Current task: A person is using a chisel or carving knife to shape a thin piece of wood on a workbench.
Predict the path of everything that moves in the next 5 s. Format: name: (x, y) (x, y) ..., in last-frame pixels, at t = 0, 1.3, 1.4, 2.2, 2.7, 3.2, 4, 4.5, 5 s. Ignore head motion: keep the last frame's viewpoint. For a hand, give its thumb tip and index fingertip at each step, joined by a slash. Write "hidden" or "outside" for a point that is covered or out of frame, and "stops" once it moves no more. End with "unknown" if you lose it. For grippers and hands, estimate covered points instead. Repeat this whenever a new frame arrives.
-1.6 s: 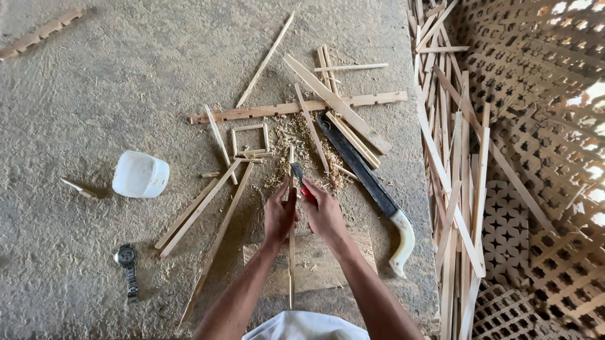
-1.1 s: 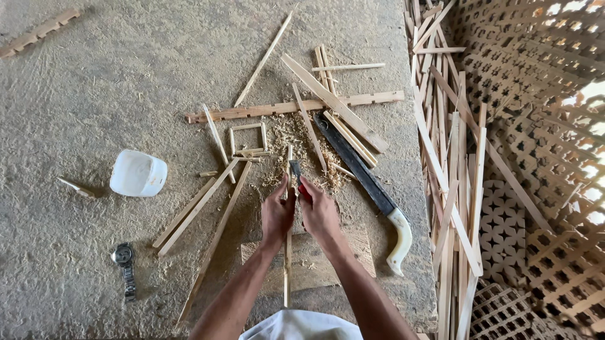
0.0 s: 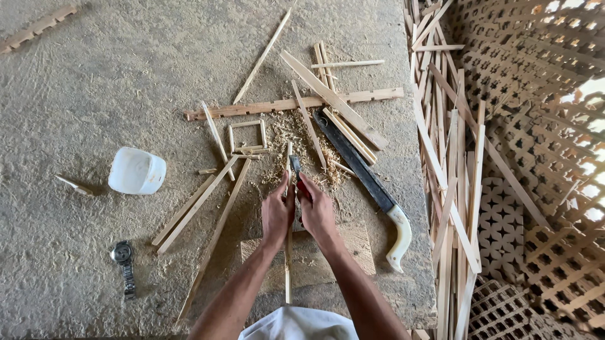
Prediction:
red-handled carving knife: (301, 183) (301, 179) (301, 179) (301, 173) (300, 170) (299, 175) (295, 162) (299, 180) (299, 181)
right hand: (304, 195)/(301, 175) (303, 187)/(302, 172) (304, 188)/(303, 173) (302, 183)/(300, 165) (301, 179)/(300, 161) (298, 186)/(298, 167) (295, 170)/(294, 153) (301, 190)/(300, 174) (302, 190)/(299, 174)

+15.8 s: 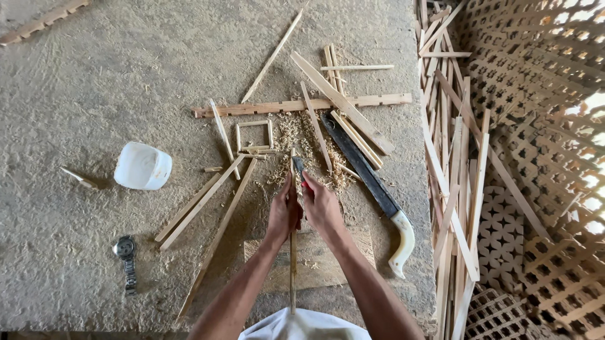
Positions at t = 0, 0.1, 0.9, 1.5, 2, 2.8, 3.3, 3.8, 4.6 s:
red-handled carving knife: (304, 185) (305, 184) (304, 173) (305, 184) (301, 172) (304, 183) (303, 182) (301, 181) (300, 169)
right hand: (307, 190)/(305, 173) (307, 190)/(305, 173) (305, 177)/(304, 162) (307, 190)/(304, 175) (302, 179)/(302, 163) (305, 187)/(303, 172) (304, 187)/(303, 171) (303, 187)/(302, 171) (300, 174)/(299, 158)

